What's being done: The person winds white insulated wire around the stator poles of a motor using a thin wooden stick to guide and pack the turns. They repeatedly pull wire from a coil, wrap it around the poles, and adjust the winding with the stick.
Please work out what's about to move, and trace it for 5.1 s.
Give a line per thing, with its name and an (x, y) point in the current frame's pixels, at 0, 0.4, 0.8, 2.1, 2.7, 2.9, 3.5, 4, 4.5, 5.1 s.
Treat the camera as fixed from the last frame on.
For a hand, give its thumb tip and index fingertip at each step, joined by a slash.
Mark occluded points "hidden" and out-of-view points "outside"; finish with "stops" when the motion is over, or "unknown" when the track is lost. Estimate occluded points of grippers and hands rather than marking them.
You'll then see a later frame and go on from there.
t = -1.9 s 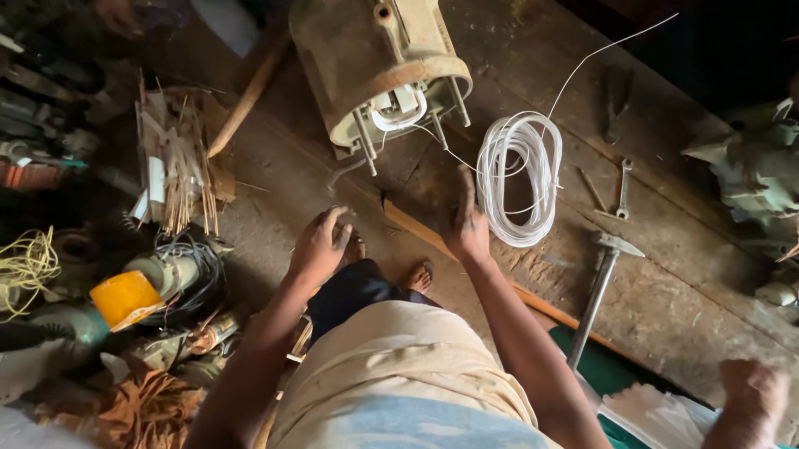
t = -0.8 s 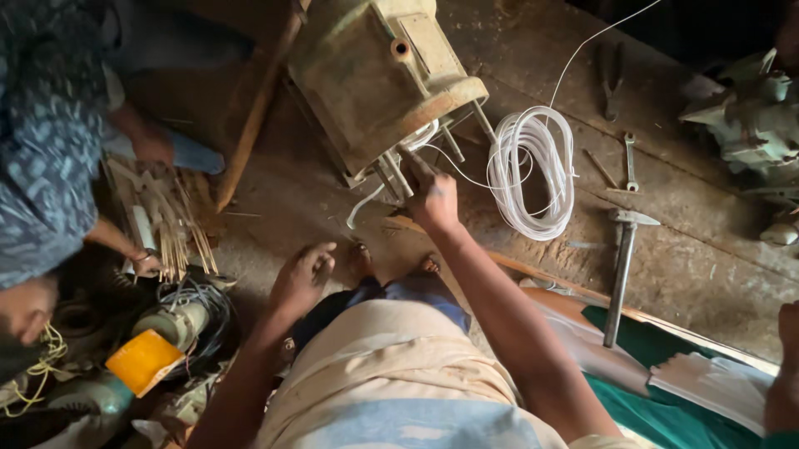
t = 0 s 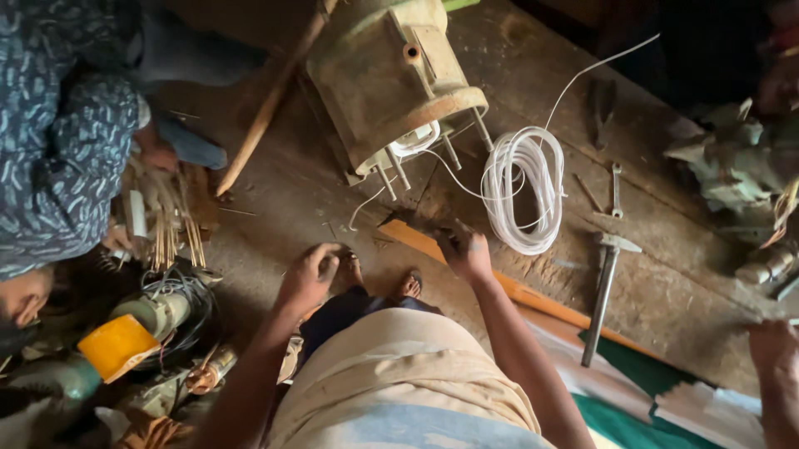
bundle of sticks in red-printed wrapper: hidden hidden hidden (154, 126) (163, 84) (168, 66) (180, 11) (315, 58) (649, 149) (558, 170)
left hand: (336, 259)/(336, 246) (341, 268)/(338, 254) (324, 262)/(319, 252) (280, 249)/(270, 242) (230, 204)/(221, 196) (192, 162)/(173, 153) (129, 118)/(21, 54) (277, 192)/(245, 145) (619, 240)/(608, 210) (569, 242)/(558, 241)
right hand: (438, 234)/(440, 226) (444, 226)/(442, 217) (447, 214)/(445, 208) (444, 220)/(441, 212) (444, 228)/(444, 224) (450, 229)/(450, 222) (447, 238)/(449, 228) (381, 296)/(382, 283) (528, 299)/(535, 285) (536, 348)/(539, 352)

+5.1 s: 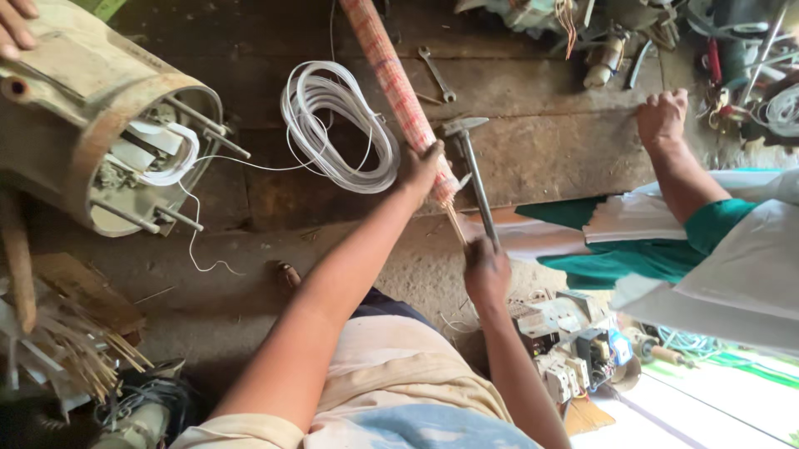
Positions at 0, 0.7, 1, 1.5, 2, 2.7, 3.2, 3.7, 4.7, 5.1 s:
bundle of sticks in red-printed wrapper: (390, 77) (388, 75) (382, 54) (386, 72) stops
thin wooden stick: (457, 227) (480, 289) (486, 266) (504, 193) (412, 216) (370, 251) (321, 243) (301, 245) (306, 156) (350, 191)
beige motor stator housing: (94, 118) (94, 118) (94, 118) (94, 118) (94, 118) (94, 118) (118, 112) (109, 106) (115, 103) (130, 99)
left hand: (443, 138)/(436, 142) (443, 126)/(417, 129) (445, 138)/(420, 127) (320, 227)/(323, 219) (208, 229)/(191, 210) (110, 196)/(49, 180) (70, 155)/(46, 93) (58, 151)/(50, 95) (87, 130)/(83, 81) (128, 143)/(89, 111)
right hand: (470, 248)/(474, 249) (497, 315)/(492, 308) (575, 318)/(583, 307) (439, 198)/(452, 191) (262, 190)/(261, 178) (217, 194)/(229, 200) (180, 196)/(177, 190) (162, 185)/(156, 173) (171, 157)/(164, 142) (261, 166)/(253, 150)

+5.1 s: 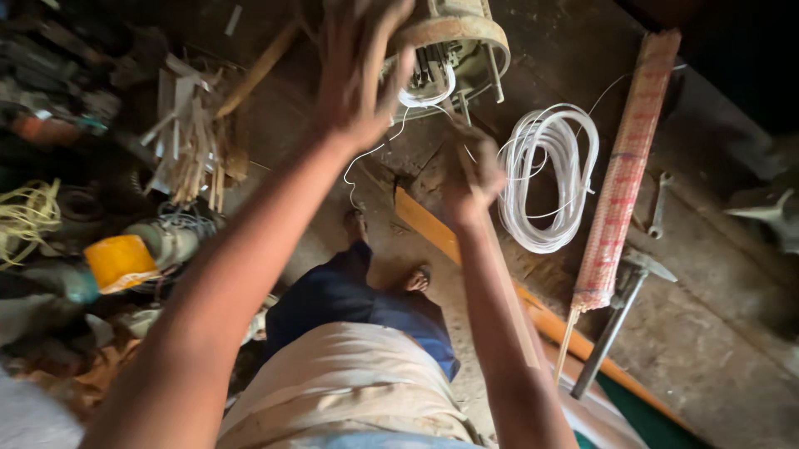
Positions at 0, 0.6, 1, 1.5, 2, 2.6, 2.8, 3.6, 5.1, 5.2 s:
thin wooden stick: (492, 231) (508, 213) (500, 212) (488, 196) (466, 102) (484, 177) (490, 203) hidden (636, 232) (607, 154)
beige motor stator housing: (431, 31) (423, 57) stops
left hand: (403, 57)/(404, 16) (451, 150)/(458, 120) (454, 128)/(461, 90) (431, 101)/(451, 70) (465, 74)/(453, 82) (468, 59)/(445, 69) (469, 60)/(447, 65) (465, 31)/(442, 38) (423, 197)/(427, 182) (442, 187)/(444, 169)
right hand: (447, 152)/(456, 137) (486, 133)/(479, 127) (474, 133)/(468, 124) (475, 112)/(467, 100) (469, 117)/(467, 123) (466, 95)/(459, 98) (463, 95)/(457, 98) (448, 82)/(450, 67) (562, 142)/(563, 140) (566, 110)/(573, 95)

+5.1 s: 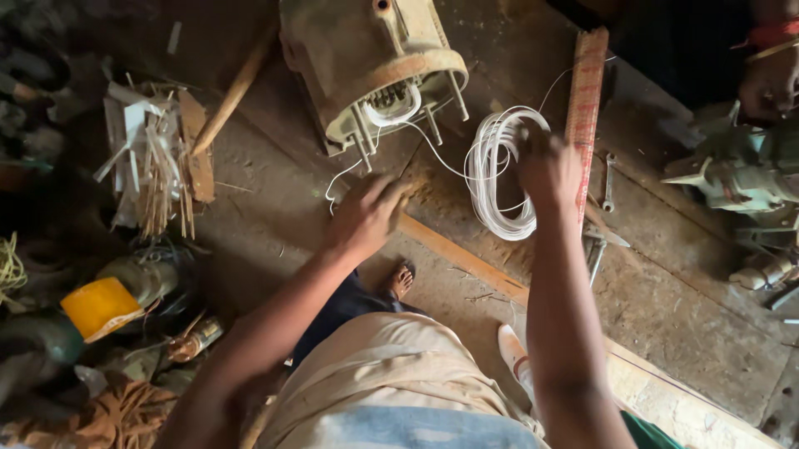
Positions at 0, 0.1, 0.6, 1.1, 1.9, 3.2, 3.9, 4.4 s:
thin wooden stick: (592, 210) (559, 146) (524, 86) stops
small white wire coil: hidden hidden hidden hidden hidden (482, 276) (471, 245) (454, 247)
left hand: (402, 202)/(405, 188) (418, 191)/(417, 173) (361, 155)/(317, 136) (384, 133)/(344, 131) (460, 201)/(467, 170) (474, 229)/(498, 228) (475, 197)/(486, 191) (459, 228)/(487, 217)
right hand: (519, 135)/(519, 132) (519, 106)/(523, 92) (462, 123)/(461, 95) (432, 124)/(434, 113) (537, 214)/(548, 210) (530, 292)/(547, 271) (527, 246)/(536, 241) (460, 244)/(474, 234)

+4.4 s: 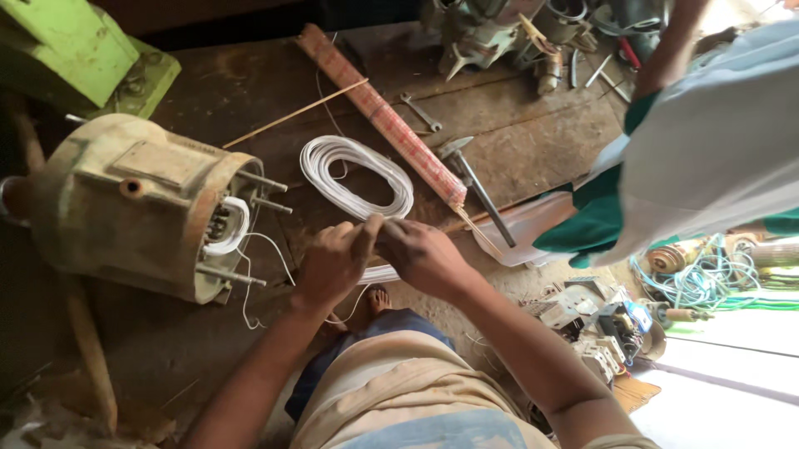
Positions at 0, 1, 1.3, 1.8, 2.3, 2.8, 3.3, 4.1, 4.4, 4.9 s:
small white wire coil: (378, 256) (388, 244) (436, 243) (374, 295) (358, 308) (338, 313) (321, 313) (323, 294) (325, 301) (362, 269)
left hand: (367, 239)/(375, 214) (424, 258)/(412, 219) (390, 265)/(423, 280) (322, 303)/(354, 308) (291, 319)/(332, 313) (287, 315)/(307, 320) (259, 324)/(291, 304) (291, 308)/(290, 302) (263, 326)/(278, 296) (310, 281)/(326, 258)
right hand: (379, 250)/(380, 234) (452, 241)/(436, 245) (511, 230)/(497, 241) (417, 249)/(411, 235) (412, 204)/(412, 198) (279, 307)/(284, 293) (287, 293)/(275, 268) (301, 278)/(289, 255) (330, 275)/(308, 244) (377, 236)/(372, 249)

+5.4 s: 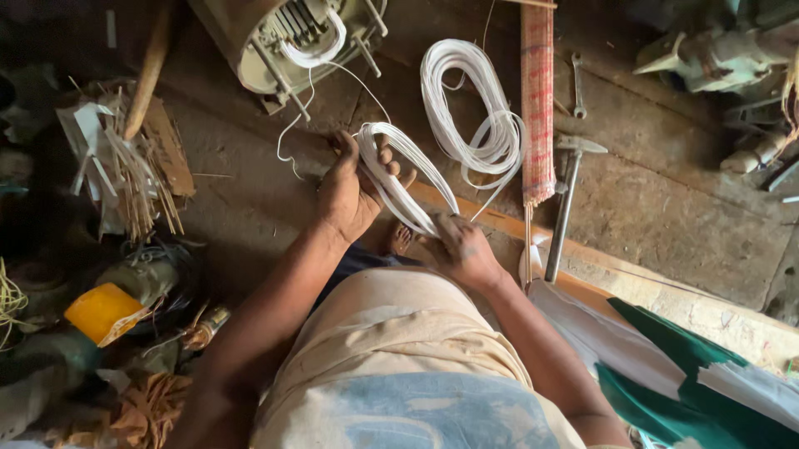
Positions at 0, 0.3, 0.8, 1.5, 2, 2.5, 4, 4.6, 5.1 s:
small white wire coil: (408, 180) (413, 180) (424, 190) (385, 197) (382, 194) (388, 202) (369, 162) (377, 171) (388, 182)
left hand: (349, 134)/(384, 141) (398, 177)/(409, 158) (367, 158)/(398, 161) (343, 173)/(378, 135) (334, 160)/(373, 134) (349, 180)/(366, 189) (330, 144)/(339, 136) (346, 136)/(367, 109) (351, 148)/(373, 130)
right hand: (419, 242)/(426, 222) (422, 236)/(429, 235) (424, 250)/(441, 202) (406, 266)/(427, 178) (399, 264)/(427, 188) (414, 258)/(435, 222) (365, 120)/(379, 126) (357, 206)/(365, 173) (377, 211)/(391, 216)

